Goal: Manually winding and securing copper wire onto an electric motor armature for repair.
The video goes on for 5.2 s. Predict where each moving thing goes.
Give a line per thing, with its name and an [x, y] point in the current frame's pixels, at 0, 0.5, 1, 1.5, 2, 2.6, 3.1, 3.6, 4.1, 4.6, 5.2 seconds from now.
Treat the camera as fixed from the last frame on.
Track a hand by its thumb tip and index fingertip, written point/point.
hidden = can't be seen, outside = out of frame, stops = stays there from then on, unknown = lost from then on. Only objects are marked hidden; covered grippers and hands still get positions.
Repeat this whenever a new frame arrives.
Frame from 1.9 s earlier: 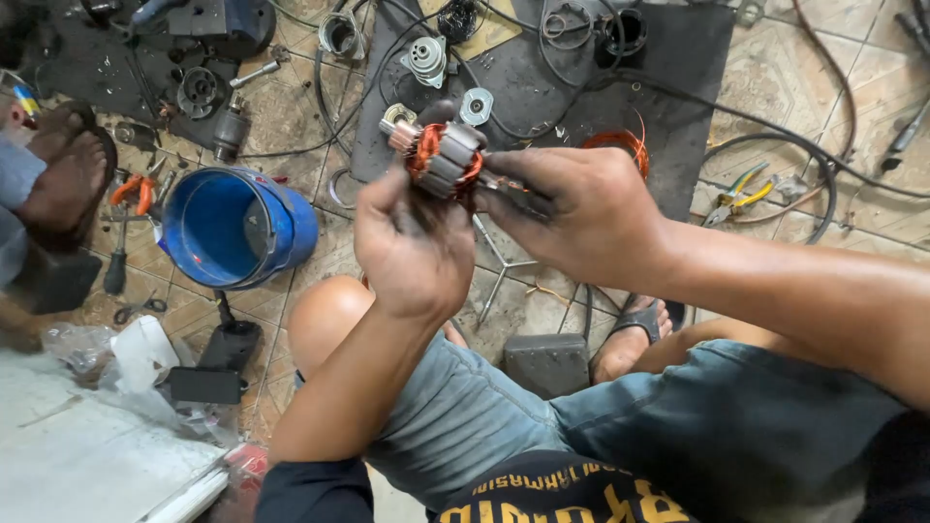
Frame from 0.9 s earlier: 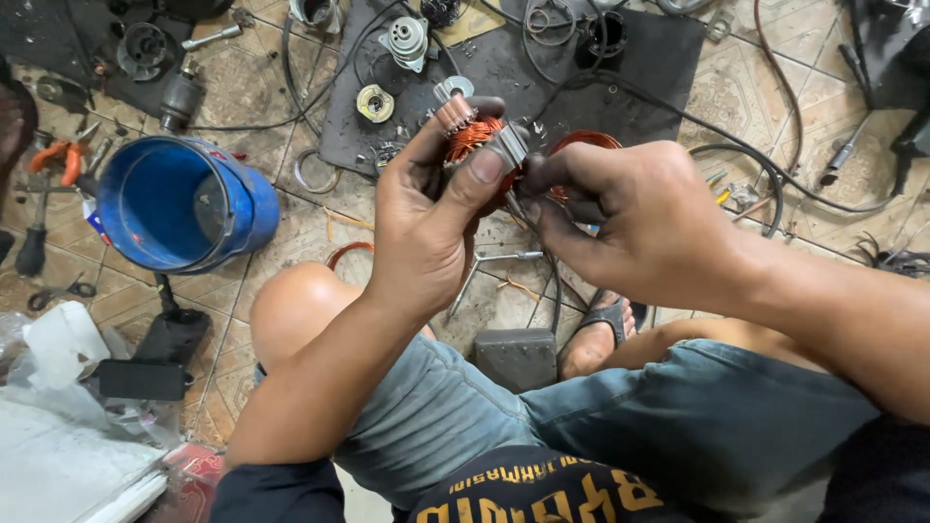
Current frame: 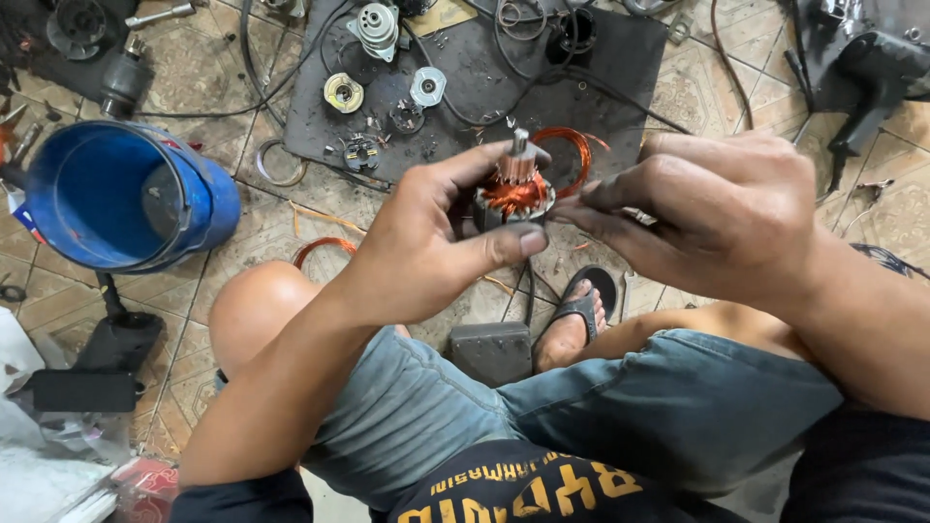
motor armature with copper wire windings: [516, 195] [516, 216] [512, 261] [484, 266] [582, 251] [468, 156] [530, 92] [544, 87] [570, 121] [599, 157] [584, 194]
left hand: [544, 238]/[551, 165] [534, 262]/[549, 179] [571, 272]/[545, 236] [551, 279]/[515, 259] [645, 306]/[589, 274] [452, 158]/[439, 144] [479, 89]/[526, 49] [539, 104]/[536, 20] [586, 151]/[585, 68] [608, 223]/[633, 129] [626, 201]/[629, 168]
right hand: [559, 209]/[615, 208] [526, 225]/[556, 211] [567, 265]/[652, 262] [535, 247]/[613, 255] [635, 263]/[684, 289] [516, 191]/[542, 264] [549, 156]/[582, 198] [572, 173]/[603, 202] [618, 187]/[683, 241] [633, 180]/[712, 213] [603, 217]/[699, 251]

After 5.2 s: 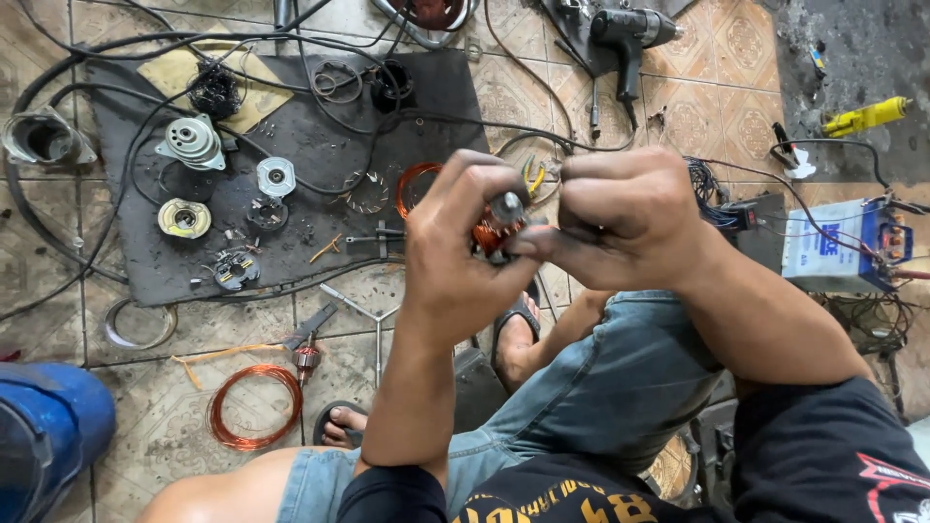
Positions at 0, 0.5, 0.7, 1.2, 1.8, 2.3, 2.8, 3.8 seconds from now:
motor armature with copper wire windings: [498, 230] [500, 267] [492, 259] [445, 272] [413, 176] [451, 154] [482, 171] [504, 224]
left hand: [533, 221]/[524, 194] [566, 274]/[528, 254] [555, 268]/[519, 254] [491, 321]/[451, 288] [399, 155]/[398, 153] [450, 166]/[431, 119] [514, 193]/[480, 132] [538, 230]/[535, 194]
right hand: [524, 242]/[606, 234] [558, 251]/[625, 238] [544, 237]/[606, 235] [510, 237]/[557, 272] [447, 210]/[492, 234] [493, 205]/[527, 217] [560, 198]/[580, 219] [527, 226]/[592, 242]

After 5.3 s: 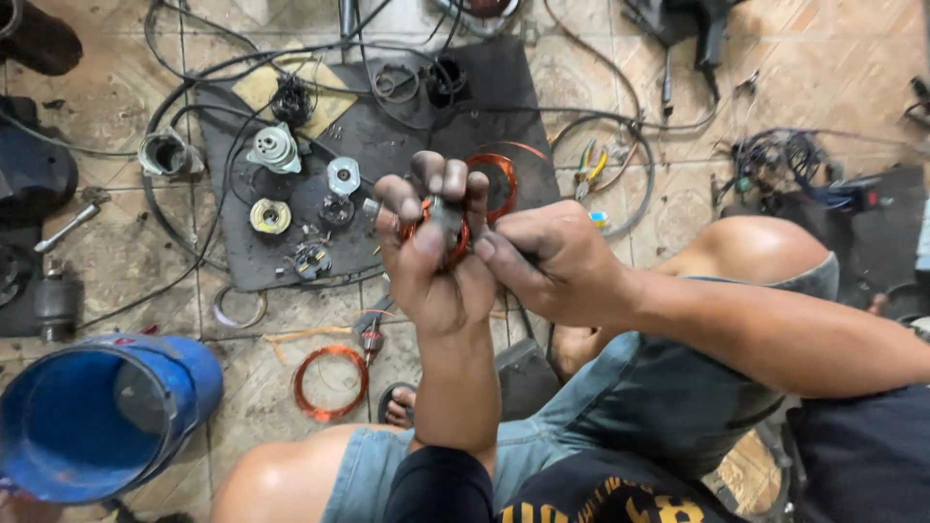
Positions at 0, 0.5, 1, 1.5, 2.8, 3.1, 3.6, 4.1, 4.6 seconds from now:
motor armature with copper wire windings: [434, 230] [464, 169] [483, 171] [519, 202] [522, 247] [493, 243] [445, 221] [482, 172] [502, 170]
left hand: [431, 232]/[413, 221] [460, 199]/[453, 134] [518, 189]/[485, 133] [553, 240]/[543, 165] [589, 249]/[553, 237] [550, 260]/[510, 240] [444, 216]/[424, 211] [471, 188]/[478, 136] [523, 185]/[497, 125]
right hand: [482, 238]/[531, 278] [509, 209]/[557, 234] [542, 225]/[579, 239] [567, 206]/[612, 202] [572, 206]/[629, 227] [545, 225]/[594, 259] [497, 235]/[538, 274] [524, 228]/[564, 239] [547, 221]/[564, 215]

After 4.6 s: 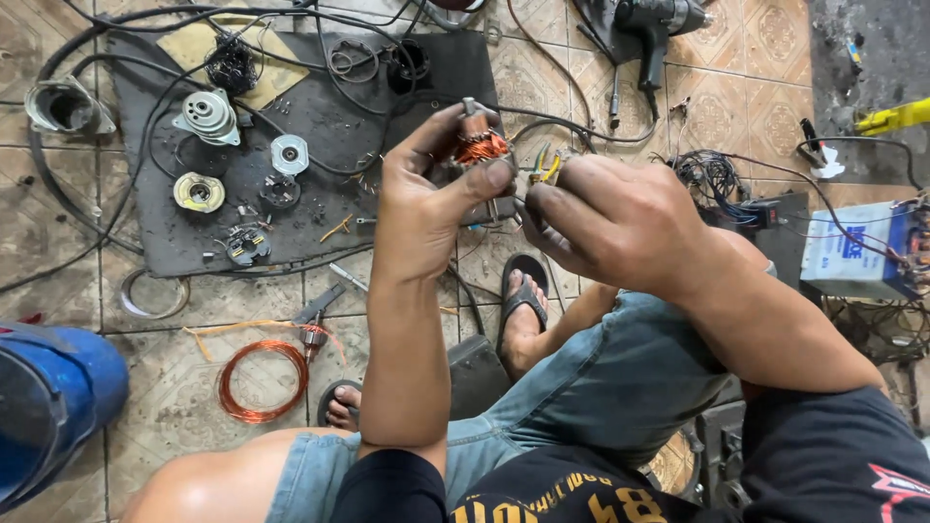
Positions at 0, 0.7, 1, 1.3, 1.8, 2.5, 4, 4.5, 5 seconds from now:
motor armature with copper wire windings: [481, 153] [513, 178] [516, 190] [523, 207] [531, 236] [488, 238] [485, 150] [509, 160] [520, 177]
left hand: [505, 168]/[477, 106] [546, 226]/[534, 140] [547, 228]/[544, 145] [548, 204]/[551, 173] [588, 243]/[566, 216] [530, 260]/[500, 249] [509, 162]/[489, 115] [548, 182]/[527, 125] [532, 223]/[549, 134]
right hand: [528, 207]/[545, 202] [549, 193]/[557, 167] [539, 197]/[542, 175] [550, 220]/[620, 211] [586, 226]/[650, 218] [526, 232]/[558, 240] [532, 201]/[549, 197] [568, 180]/[568, 167] [550, 181]/[548, 181]

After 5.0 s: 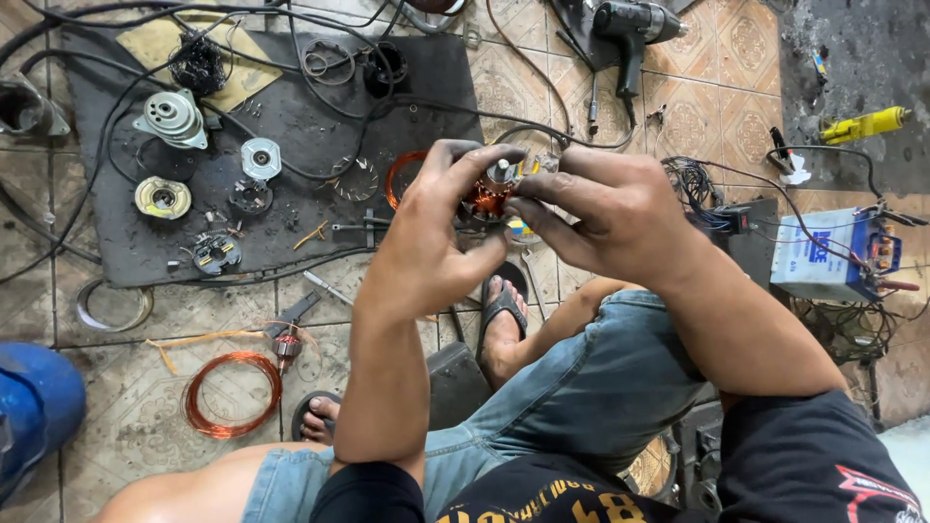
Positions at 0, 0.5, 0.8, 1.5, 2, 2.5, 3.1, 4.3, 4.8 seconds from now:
motor armature with copper wire windings: [491, 193] [509, 244] [502, 267] [434, 256] [403, 200] [447, 155] [458, 158] [508, 190] [508, 257]
left hand: [504, 240]/[520, 150] [553, 236]/[547, 227] [562, 269]/[542, 256] [480, 294]/[439, 272] [403, 188]/[384, 185] [436, 179]/[446, 121] [469, 160]/[446, 113] [529, 241]/[538, 156] [555, 255]/[550, 251]
right hand: [521, 199]/[520, 197] [546, 235]/[606, 249] [558, 241]/[620, 255] [494, 245]/[537, 281] [457, 222]/[485, 265] [477, 208]/[518, 232] [501, 226]/[534, 227] [524, 210]/[554, 215] [560, 241]/[623, 263]

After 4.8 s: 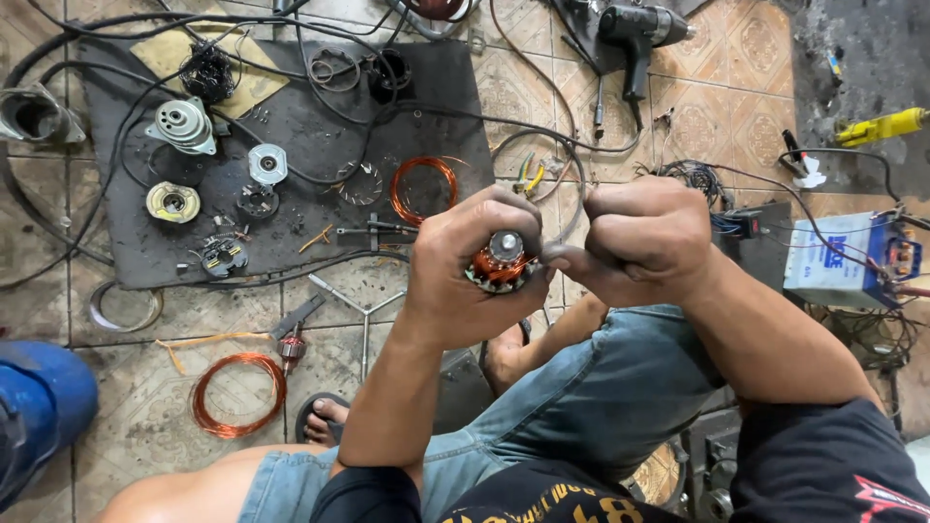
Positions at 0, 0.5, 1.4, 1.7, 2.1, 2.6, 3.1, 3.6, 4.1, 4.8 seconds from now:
motor armature with copper wire windings: [501, 260] [474, 258] [382, 263] [408, 186] [443, 160] [444, 160] [490, 185] [494, 219] [489, 272] [442, 266]
left hand: [549, 258]/[542, 253] [543, 257]/[509, 256] [306, 243]/[355, 266] [331, 157]/[394, 147] [430, 178]/[415, 119] [476, 165]/[447, 119] [525, 217]/[502, 143] [522, 226]/[519, 189] [558, 279]/[529, 261] [420, 299]/[447, 289]
right hand: [554, 244]/[619, 266] [520, 230]/[561, 257] [433, 267]/[483, 309] [441, 236]/[481, 251] [475, 209]/[513, 228] [515, 227]/[533, 230] [539, 195]/[559, 194] [512, 222]/[573, 246] [550, 241]/[622, 264] [480, 260]/[536, 293]

